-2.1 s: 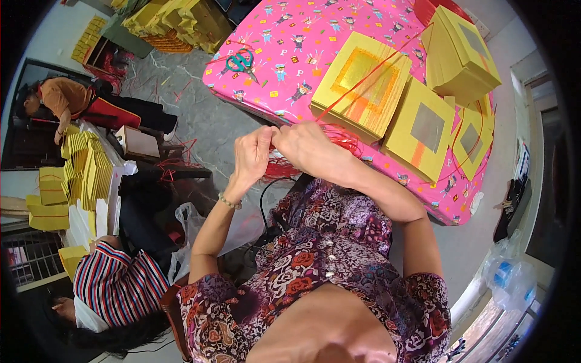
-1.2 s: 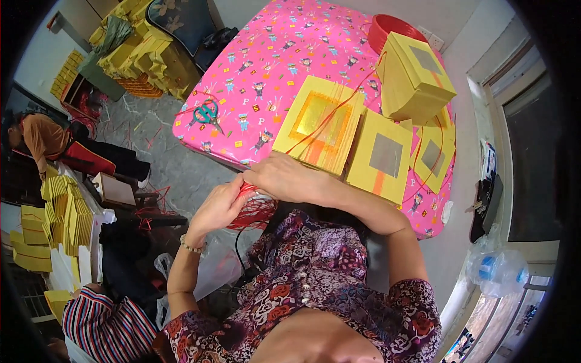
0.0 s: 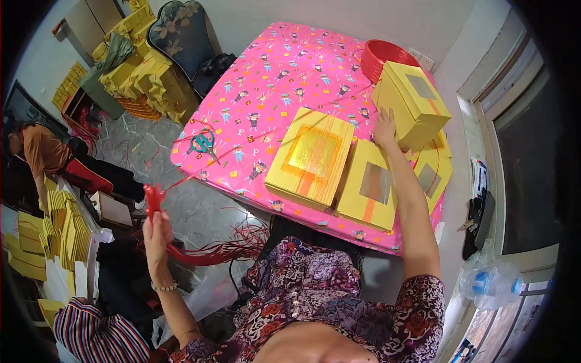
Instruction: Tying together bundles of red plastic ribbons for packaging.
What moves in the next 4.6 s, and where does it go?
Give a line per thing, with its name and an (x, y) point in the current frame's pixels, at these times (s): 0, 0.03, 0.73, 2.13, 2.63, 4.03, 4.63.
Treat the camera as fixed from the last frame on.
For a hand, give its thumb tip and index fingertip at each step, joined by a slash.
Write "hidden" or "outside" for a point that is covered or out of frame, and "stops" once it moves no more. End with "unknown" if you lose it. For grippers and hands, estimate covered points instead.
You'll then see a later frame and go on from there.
bundle of red plastic ribbons: (168, 247) (168, 246) (155, 252) (213, 221) (177, 232) (196, 234) (200, 211)
left hand: (157, 212)/(167, 219) (153, 211)/(163, 217) (128, 220)/(139, 223) (196, 196)/(210, 194) (107, 210)/(131, 218) (176, 218)/(176, 234) (137, 212)/(139, 214)
right hand: (377, 129)/(378, 119) (377, 129)/(379, 120) (323, 69)/(313, 70) (207, 197)/(207, 182) (206, 237)/(201, 227) (212, 239)/(215, 229) (234, 216)/(239, 211)

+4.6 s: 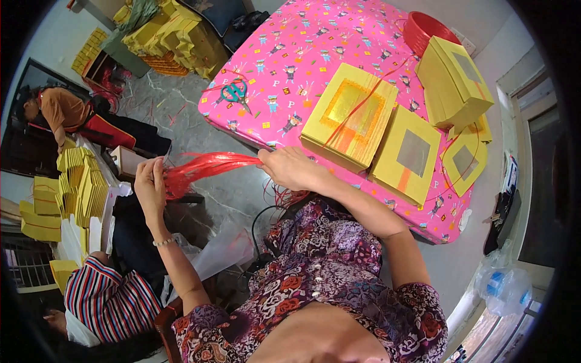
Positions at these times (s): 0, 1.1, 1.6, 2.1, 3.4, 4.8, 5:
bundle of red plastic ribbons: (227, 161) (232, 171) (254, 180) (234, 157) (254, 190) (185, 174) (197, 162)
left hand: (157, 160)/(160, 163) (189, 149)/(196, 142) (245, 152)/(251, 159) (158, 153)/(166, 162) (263, 188)/(266, 177) (99, 144)/(117, 157) (102, 127)/(123, 143)
right hand: (263, 168)/(269, 164) (256, 173)/(258, 167) (259, 170)/(261, 163) (284, 166)/(288, 158) (267, 179)/(268, 170) (234, 200)/(232, 182) (239, 218)/(226, 189)

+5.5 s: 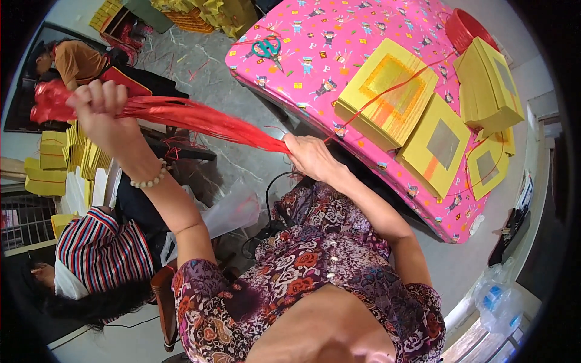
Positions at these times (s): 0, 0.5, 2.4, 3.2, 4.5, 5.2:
bundle of red plastic ribbons: (195, 118) (265, 113) (281, 146) (292, 138) (293, 104) (315, 109)
left hand: (90, 83)/(99, 95) (282, 119)/(278, 112) (280, 121)/(285, 113) (244, 119)/(244, 107) (296, 121)/(309, 119) (320, 129)/(316, 105)
right hand: (292, 150)/(295, 145) (288, 139)/(286, 128) (295, 139)/(293, 128) (321, 141)/(321, 136) (330, 85)/(320, 84) (318, 99)/(303, 98)

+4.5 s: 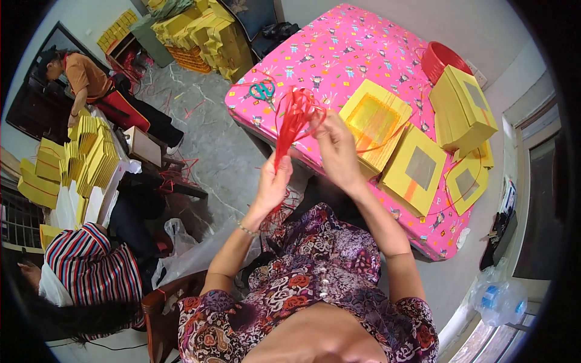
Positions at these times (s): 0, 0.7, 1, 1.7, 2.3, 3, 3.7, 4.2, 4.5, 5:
bundle of red plastic ribbons: (285, 141) (303, 146) (251, 135) (228, 179) (270, 181) (266, 169) (253, 152) (261, 167) (262, 159) (275, 179)
left hand: (287, 156)/(298, 155) (307, 165)/(304, 144) (258, 131)/(272, 140) (207, 142)/(196, 132) (268, 163)/(261, 172) (262, 148)/(267, 143) (202, 133)/(199, 137) (242, 144)/(235, 161) (198, 134)/(197, 147) (266, 164)/(261, 173)
right hand: (316, 123)/(308, 123) (306, 137)/(293, 136) (281, 172)/(283, 133) (289, 189)/(292, 184) (278, 183)/(285, 177) (281, 175)/(286, 170) (297, 169)/(306, 165) (276, 172)/(286, 165) (297, 173)/(304, 167) (289, 179)/(289, 174)

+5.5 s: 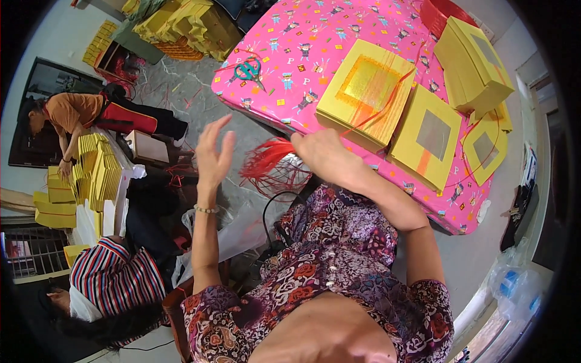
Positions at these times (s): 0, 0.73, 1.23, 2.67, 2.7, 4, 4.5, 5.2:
bundle of red plastic ribbons: (281, 149) (255, 134) (284, 123) (284, 174) (282, 173) (271, 150) (273, 171) (299, 189)
left hand: (235, 132)/(229, 118) (260, 135)/(265, 147) (282, 123)/(289, 110) (277, 145)/(273, 150) (276, 145)/(271, 152) (235, 138)/(233, 138) (268, 149)/(268, 152) (222, 171)/(221, 188)
right hand: (305, 150)/(306, 146) (320, 122)/(328, 116) (288, 116)/(280, 108) (286, 163)/(295, 161) (286, 164)/(295, 161) (309, 157)/(319, 151) (279, 164)/(280, 158) (351, 207)/(357, 194)

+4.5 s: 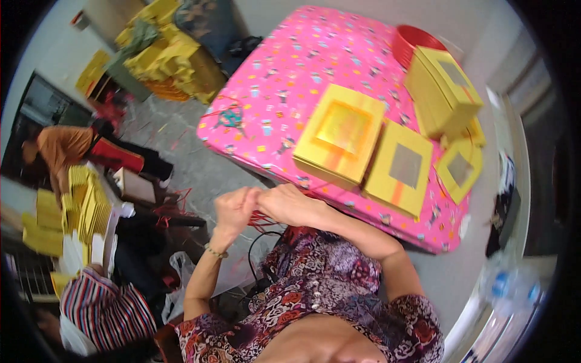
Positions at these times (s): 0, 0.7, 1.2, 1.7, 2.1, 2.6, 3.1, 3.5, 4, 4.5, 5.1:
bundle of red plastic ribbons: (260, 211) (284, 226) (286, 221) (270, 217) (274, 206) (276, 212) (252, 170) (273, 161) (234, 186) (221, 189) (171, 210)
left hand: (255, 190)/(255, 194) (215, 210)/(213, 225) (195, 196)/(197, 211) (271, 210)/(275, 200) (258, 218)/(251, 222) (286, 220)/(289, 219) (259, 174)/(271, 185) (281, 162)/(289, 167) (186, 142)/(210, 161) (132, 155)/(162, 170) (38, 210)/(54, 230)
right hand: (266, 204)/(266, 198) (332, 241)/(337, 229) (354, 244)/(363, 236) (273, 208)/(274, 198) (314, 199)/(316, 192) (290, 210)/(290, 202) (297, 143)/(293, 144) (277, 149)/(269, 140) (237, 216)/(246, 178) (263, 191)/(262, 180) (272, 221)/(273, 213)

